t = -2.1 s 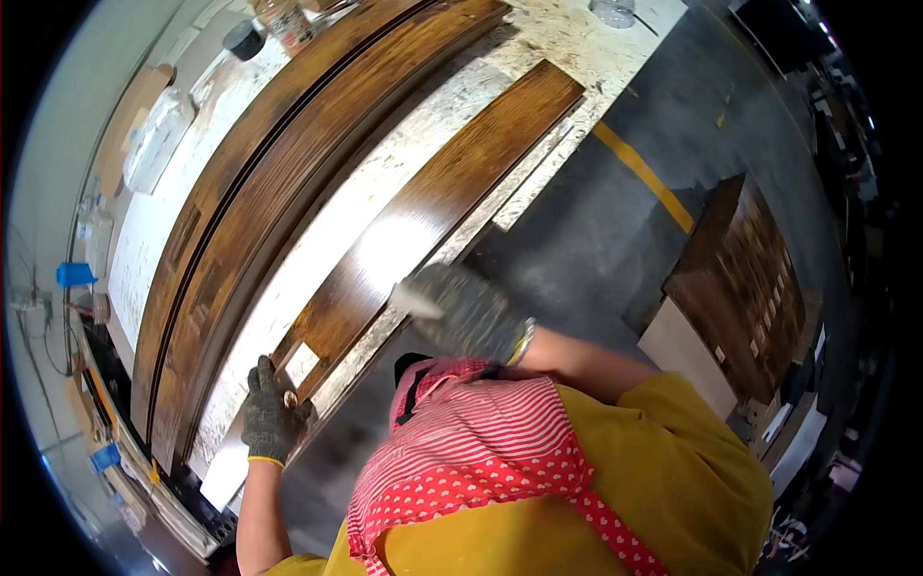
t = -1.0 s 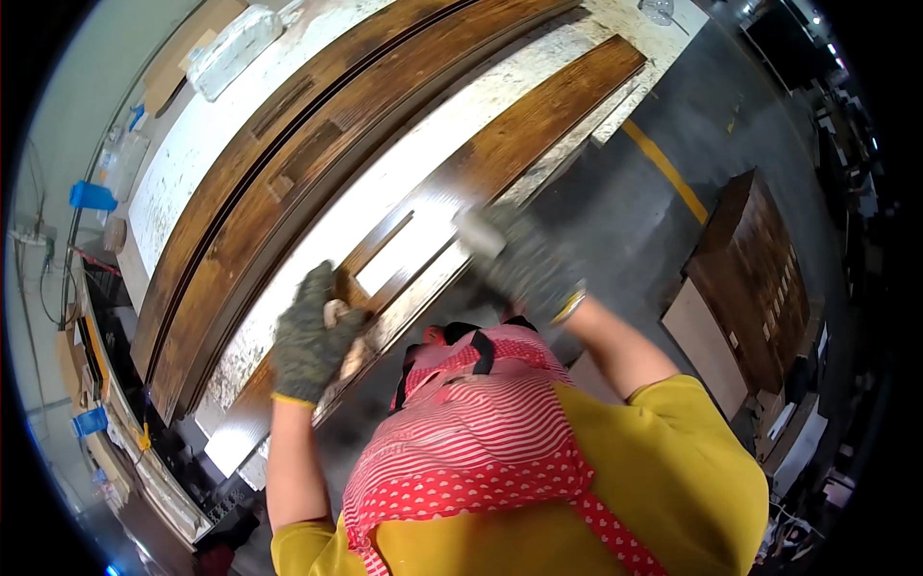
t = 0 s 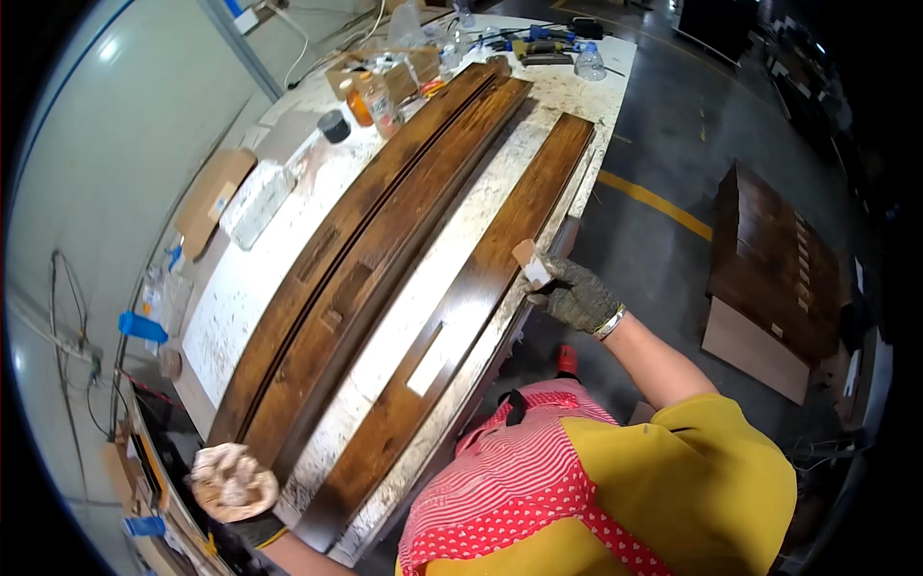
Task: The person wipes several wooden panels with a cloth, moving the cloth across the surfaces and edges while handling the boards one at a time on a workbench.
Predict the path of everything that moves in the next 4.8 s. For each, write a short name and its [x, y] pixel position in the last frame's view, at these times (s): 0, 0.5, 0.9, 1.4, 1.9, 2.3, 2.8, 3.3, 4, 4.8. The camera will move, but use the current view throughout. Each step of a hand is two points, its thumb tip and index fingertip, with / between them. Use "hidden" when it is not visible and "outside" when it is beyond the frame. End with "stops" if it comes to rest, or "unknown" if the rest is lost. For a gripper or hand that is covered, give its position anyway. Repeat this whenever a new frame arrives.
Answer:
stained white cloth: [232, 481] [418, 284] [408, 183] [401, 105] [470, 89] [462, 96] [465, 80] [469, 81] [488, 87] [490, 77]
small flat scraper with white wrap: [532, 265] [574, 153] [611, 131] [580, 100] [552, 76] [534, 66] [490, 64] [500, 64] [501, 60] [493, 57]
thin putty spatula: hidden hidden hidden hidden hidden [479, 78] [472, 59] [471, 57] [482, 61] [489, 56]
left hand: [206, 473]/[209, 478] [356, 248]/[381, 248] [396, 157]/[398, 158] [393, 72]/[391, 73] [479, 70]/[465, 76] [476, 76]/[469, 81] [463, 65]/[463, 66] [465, 66]/[464, 65] [475, 69]/[477, 65] [487, 55]/[478, 62]
right hand: [551, 261]/[533, 260] [588, 150]/[576, 154] [615, 136]/[606, 132] [591, 95]/[580, 97] [560, 80]/[552, 78] [535, 67]/[529, 68] [496, 67]/[491, 62] [502, 60]/[496, 62] stops

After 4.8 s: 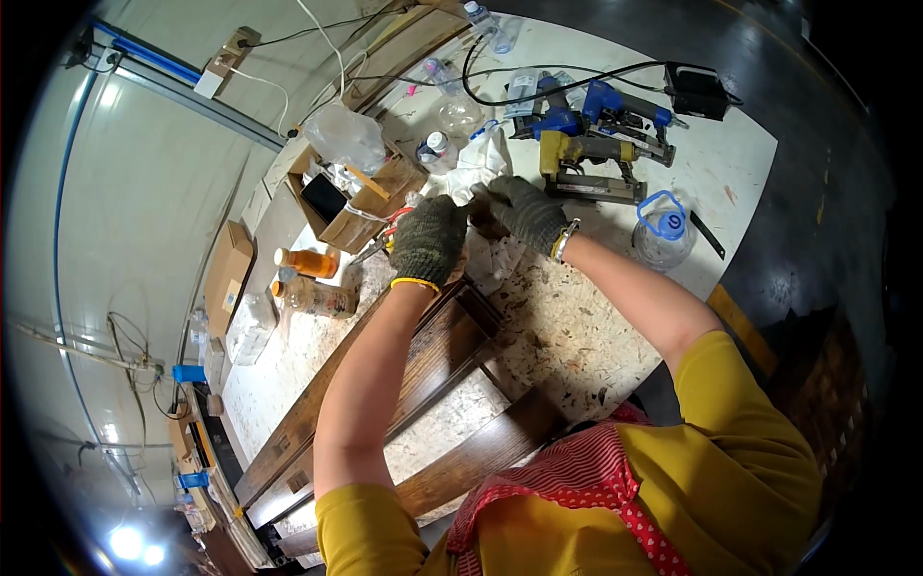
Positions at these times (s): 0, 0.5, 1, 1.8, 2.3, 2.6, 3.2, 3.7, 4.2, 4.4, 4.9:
stained white cloth: [457, 268] [458, 257] [386, 400] [330, 516] [352, 526] [355, 530] [355, 533] [311, 547] [314, 541] [314, 540] [304, 544]
small flat scraper with white wrap: [486, 194] [500, 211] [540, 279] [599, 483] [589, 405] [582, 401] [417, 518] [402, 523] [393, 523] [369, 537] [345, 549]
left hand: [462, 214]/[449, 220] [463, 207]/[450, 212] [417, 220]/[421, 200] [331, 492]/[325, 481] [347, 510]/[342, 500] [347, 512]/[343, 501] [353, 510]/[344, 496] [310, 526]/[309, 519] [310, 524]/[308, 516] [311, 523]/[309, 515] [299, 530]/[298, 519]
right hand: [489, 202]/[494, 195] [503, 217]/[504, 214] [562, 291]/[541, 281] [595, 490]/[595, 475] [582, 419]/[601, 393] [574, 415]/[590, 389] [429, 523]/[423, 508] [405, 529]/[402, 520] [398, 529]/[394, 519] [377, 542]/[371, 529] [351, 552]/[346, 545]

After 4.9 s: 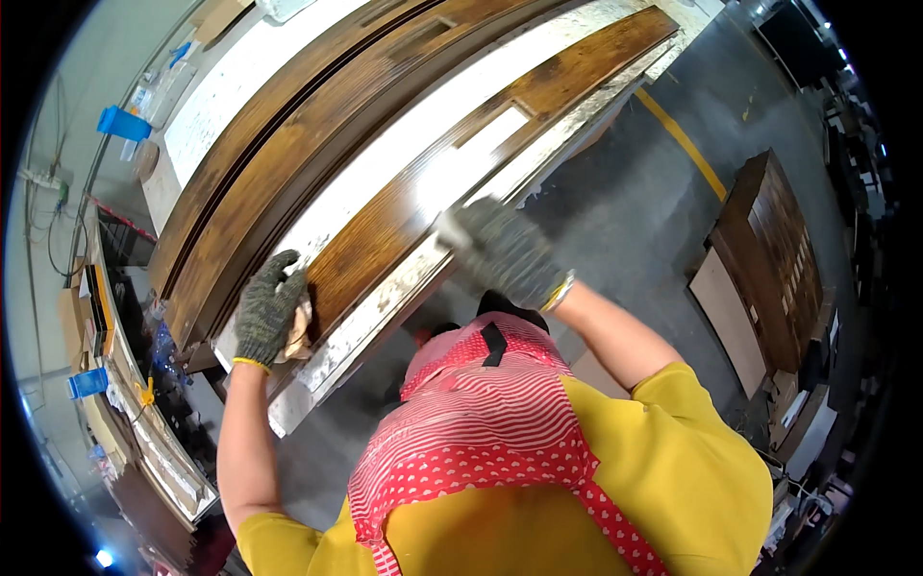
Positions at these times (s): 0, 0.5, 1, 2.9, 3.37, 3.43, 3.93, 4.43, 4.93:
stained white cloth: [298, 330] [252, 389] [253, 384] [277, 429] [289, 422] [290, 420] [275, 420] [260, 424] [243, 365]
small flat scraper with white wrap: [451, 230] [381, 289] [362, 309] [242, 406] [223, 349] [227, 360] [239, 361] [274, 313] [324, 250]
left hand: [297, 275]/[291, 260] [260, 352]/[252, 330] [265, 347]/[257, 326] [314, 418]/[305, 394] [322, 414]/[316, 392] [323, 414]/[316, 391] [313, 416]/[310, 397] [309, 415]/[304, 394] [302, 334]/[295, 330]
right hand: [465, 238]/[463, 207] [409, 278]/[399, 264] [384, 319]/[375, 286] [247, 396]/[234, 396] [234, 347]/[219, 344] [236, 361]/[222, 354] [246, 368]/[240, 352] [284, 321]/[279, 308] [337, 253]/[337, 240]

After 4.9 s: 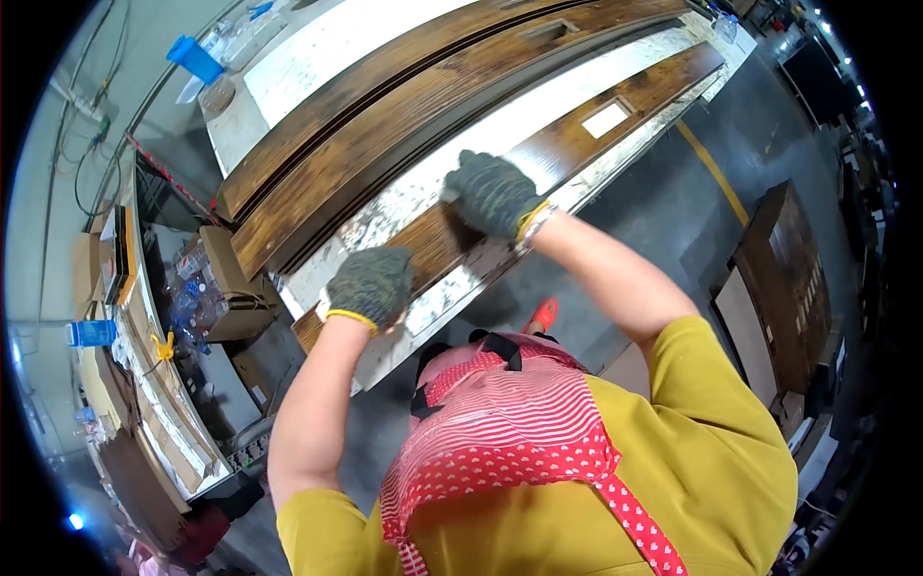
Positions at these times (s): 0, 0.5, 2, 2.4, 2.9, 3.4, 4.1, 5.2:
stained white cloth: [326, 305] [366, 328] [618, 136] [615, 135] [618, 124] [624, 121] [685, 63] [574, 161]
small flat scraper with white wrap: [448, 192] [545, 123] [664, 57] [689, 52] [703, 46] [696, 47] [691, 42] [664, 42]
left hand: [409, 274]/[395, 273] [400, 274]/[384, 278] [613, 115]/[607, 114] [616, 113]/[601, 115] [622, 125]/[621, 128] [627, 122]/[625, 126] [713, 76]/[710, 63] [598, 170]/[581, 151]
right hand: [464, 196]/[463, 185] [562, 130]/[559, 125] [666, 63]/[663, 62] [687, 55]/[685, 57] [703, 47]/[701, 45] [702, 50]/[699, 45] [696, 56]/[691, 39] [674, 47]/[667, 42]

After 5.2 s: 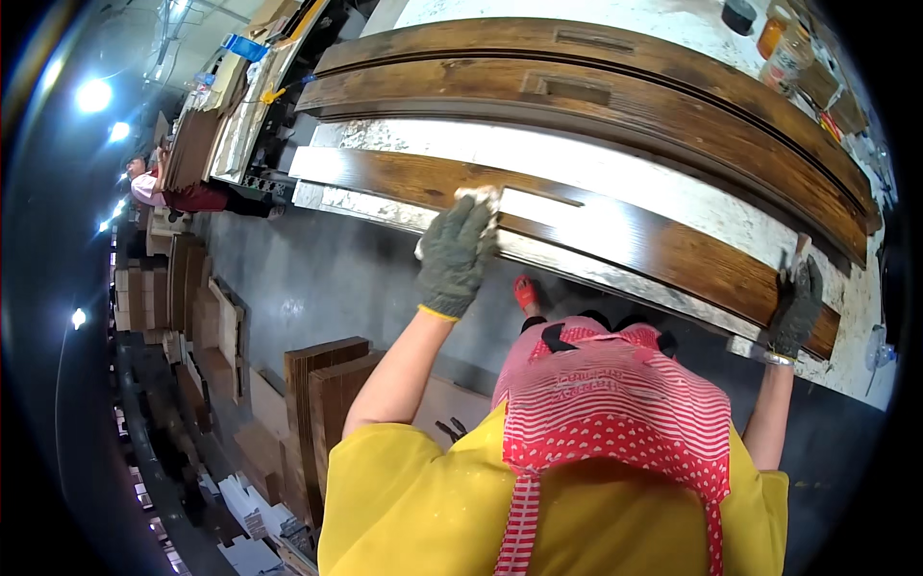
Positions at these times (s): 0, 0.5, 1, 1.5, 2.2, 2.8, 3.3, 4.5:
stained white cloth: [479, 209] [352, 186] [438, 159] [440, 178] [489, 192] [403, 191] [400, 172] [373, 163]
small flat scraper with white wrap: [799, 253] [785, 248] [776, 244] [768, 234] [764, 238] [772, 235] [717, 213] [491, 173]
left hand: [502, 238]/[498, 209] [366, 201]/[364, 183] [453, 159]/[443, 155] [459, 169]/[447, 158] [489, 185]/[484, 171] [407, 180]/[405, 161] [403, 174]/[407, 158] [379, 154]/[379, 146]
right hand: [800, 270]/[803, 258] [783, 260]/[789, 256] [776, 260]/[783, 251] [765, 256]/[774, 244] [761, 255]/[769, 245] [772, 254]/[779, 245] [713, 230]/[724, 224] [491, 194]/[499, 172]

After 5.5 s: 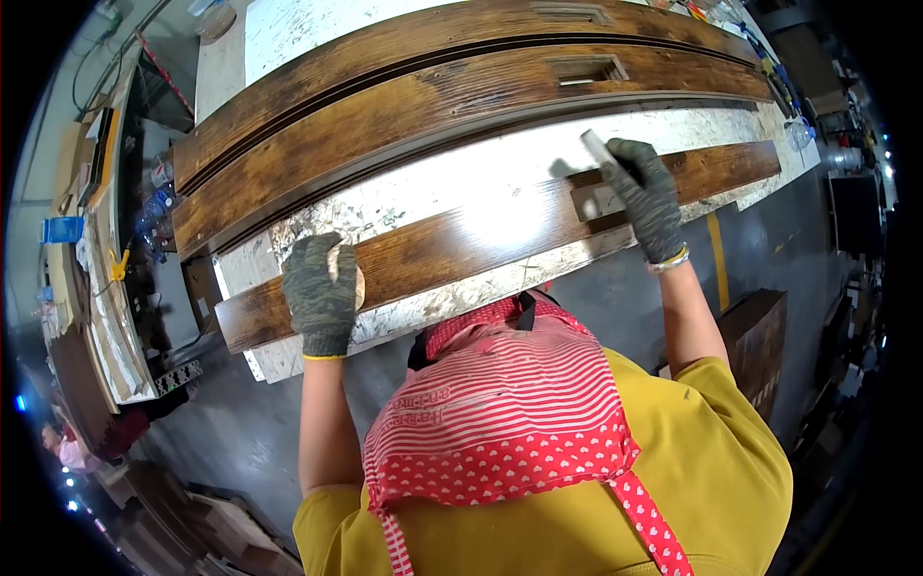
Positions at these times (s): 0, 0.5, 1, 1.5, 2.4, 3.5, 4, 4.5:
stained white cloth: [350, 276] [524, 188] [454, 199] [330, 247] [254, 308] [349, 280] [341, 285] [360, 274]
small flat scraper with white wrap: [597, 150] [631, 131] [628, 138] [638, 135] [653, 126] [643, 126] [624, 130] [624, 133]
left hand: [343, 249]/[332, 239] [530, 185]/[511, 175] [458, 191]/[440, 191] [336, 249]/[328, 239] [245, 323]/[237, 313] [332, 286]/[321, 276] [323, 278]/[307, 258] [338, 232]/[331, 222]
right hand: [608, 169]/[609, 148] [636, 147]/[641, 135] [630, 152]/[635, 139] [645, 154]/[648, 139] [662, 141]/[663, 132] [649, 143]/[651, 132] [632, 147]/[636, 145] [628, 147]/[633, 139]

